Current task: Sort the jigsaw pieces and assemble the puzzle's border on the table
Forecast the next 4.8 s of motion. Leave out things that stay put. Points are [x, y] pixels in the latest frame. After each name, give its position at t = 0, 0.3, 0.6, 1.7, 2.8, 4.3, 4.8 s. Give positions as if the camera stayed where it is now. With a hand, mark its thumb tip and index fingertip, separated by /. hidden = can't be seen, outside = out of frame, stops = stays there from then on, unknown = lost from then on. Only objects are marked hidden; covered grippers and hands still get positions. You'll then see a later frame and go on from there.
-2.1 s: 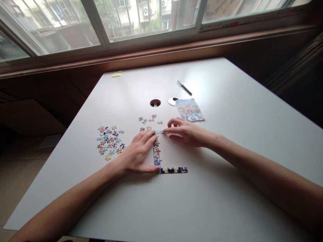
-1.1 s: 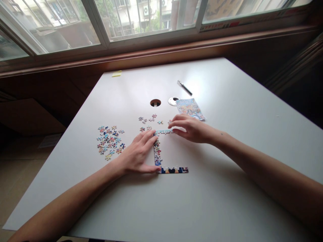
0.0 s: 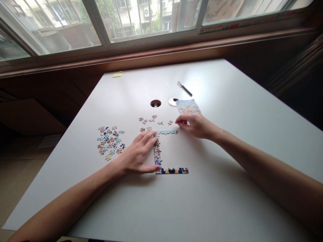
pinkish multicolored jigsaw piece: [170, 122] [170, 123] [175, 125] [176, 123] stops
right hand: [180, 123]/[176, 125] [178, 123]/[169, 124] [177, 124]/[172, 126] [177, 123]/[172, 123] stops

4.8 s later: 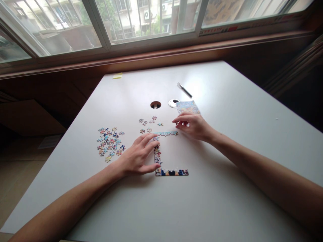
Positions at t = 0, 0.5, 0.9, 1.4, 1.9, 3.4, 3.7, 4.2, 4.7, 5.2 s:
pinkish multicolored jigsaw piece: [178, 123] [178, 124] [178, 124] [176, 123] [176, 125] [175, 125] [175, 126] [173, 128] [171, 129] [171, 130]
right hand: [176, 125]/[172, 124] [177, 124]/[172, 124] [178, 125]/[173, 125] [178, 126]/[173, 121] [177, 126]/[173, 125] [177, 126]/[174, 125] [176, 127]/[173, 126] [175, 129]/[171, 126] stops

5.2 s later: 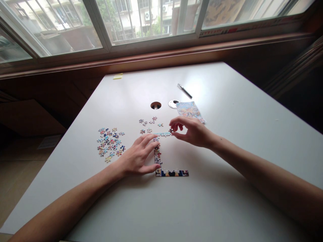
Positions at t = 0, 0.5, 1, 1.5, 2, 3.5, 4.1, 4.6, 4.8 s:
pinkish multicolored jigsaw piece: [171, 130] [172, 128] [179, 123] [177, 124] stops
light turquoise jigsaw piece: [160, 125] [160, 125] [160, 125] [160, 125] [160, 125] [176, 135] stops
left hand: [160, 166]/[162, 145] [159, 166]/[162, 145] [159, 165]/[162, 145] [156, 161]/[156, 156] unknown
right hand: [174, 132]/[171, 128] [175, 129]/[171, 125] [179, 126]/[177, 124] [178, 125]/[173, 124] [179, 124]/[173, 123] [182, 136]/[180, 135] [181, 139]/[179, 138] [181, 137]/[180, 137] [181, 135]/[180, 135]

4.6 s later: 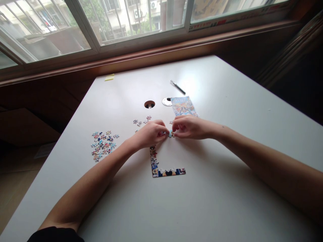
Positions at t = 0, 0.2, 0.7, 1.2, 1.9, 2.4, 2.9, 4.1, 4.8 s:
left hand: [168, 135]/[171, 136] [168, 135]/[170, 136] [169, 135]/[170, 136] [168, 134]/[170, 136] [168, 134]/[170, 136] [168, 134]/[170, 136] [169, 134]/[171, 136] [158, 175]/[154, 143] [159, 174]/[155, 144]

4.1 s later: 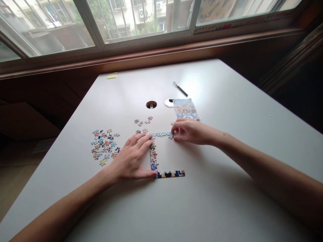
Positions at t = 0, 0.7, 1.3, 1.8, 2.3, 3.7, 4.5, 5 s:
right hand: [175, 138]/[174, 135] [175, 138]/[173, 136] [178, 122]/[177, 124] [178, 123]/[176, 124] [178, 123]/[176, 123] [175, 127]/[172, 122] [177, 125]/[171, 122] [177, 125]/[169, 123]

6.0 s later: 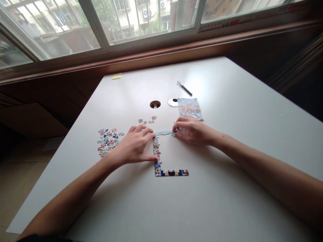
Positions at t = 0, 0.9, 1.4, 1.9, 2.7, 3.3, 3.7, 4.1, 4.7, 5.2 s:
greenish multicolored jigsaw piece: [152, 131] [159, 133] [169, 134] [169, 134] [174, 138] [177, 140] stops
left hand: [158, 160]/[157, 138] [159, 131]/[160, 131] [169, 135]/[170, 130] [171, 137]/[170, 134] [167, 137]/[168, 135] [170, 152]/[178, 142] [172, 154]/[178, 143] [173, 155]/[179, 142] stops
right hand: [177, 134]/[174, 133] [178, 129]/[175, 128] [173, 136]/[171, 134] [173, 138]/[172, 133] [179, 140]/[178, 138] [181, 140]/[180, 140] [181, 140]/[180, 139] [181, 139]/[181, 139] [182, 138]/[180, 143] [182, 139]/[183, 144]

